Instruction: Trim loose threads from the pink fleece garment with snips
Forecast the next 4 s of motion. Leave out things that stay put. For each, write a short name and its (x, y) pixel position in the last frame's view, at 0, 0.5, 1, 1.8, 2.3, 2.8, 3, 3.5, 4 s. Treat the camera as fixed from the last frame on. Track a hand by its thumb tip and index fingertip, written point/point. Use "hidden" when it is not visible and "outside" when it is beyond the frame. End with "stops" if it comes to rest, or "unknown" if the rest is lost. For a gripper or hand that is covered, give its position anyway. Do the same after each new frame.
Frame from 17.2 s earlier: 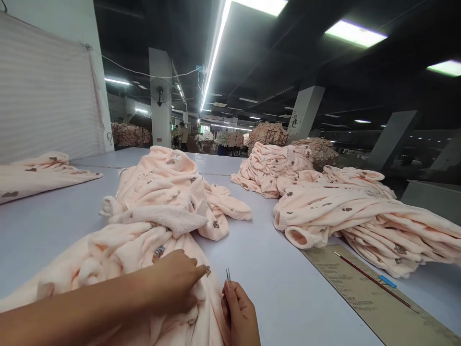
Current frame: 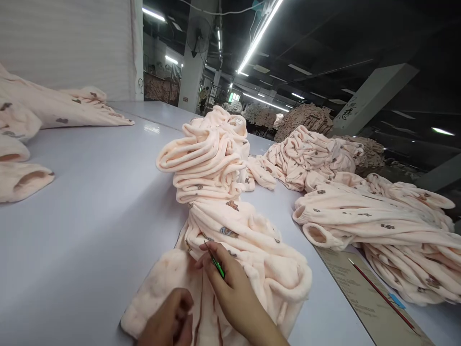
green-handled thread snips: (217, 263) (227, 263) (213, 285) hidden hidden (196, 308) (206, 281) (188, 320) (187, 330)
pink fleece garment: (230, 264) (232, 261) (230, 261) (236, 258) (234, 258) (237, 258) (234, 260) (235, 262) (235, 265)
right hand: (204, 260)/(197, 253) (209, 267)/(206, 258) (203, 294)/(193, 279) unknown

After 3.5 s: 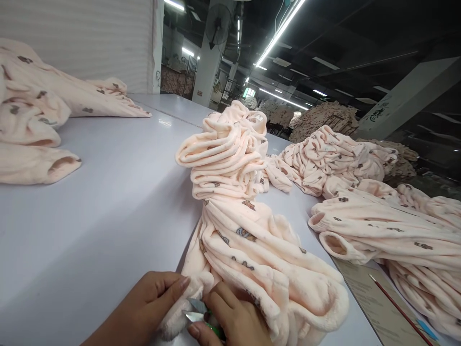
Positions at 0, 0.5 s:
green-handled thread snips: (205, 319) (205, 330)
left hand: (198, 287)/(187, 315) (194, 270)/(197, 299)
right hand: (189, 332)/(191, 301) (186, 344)/(192, 318)

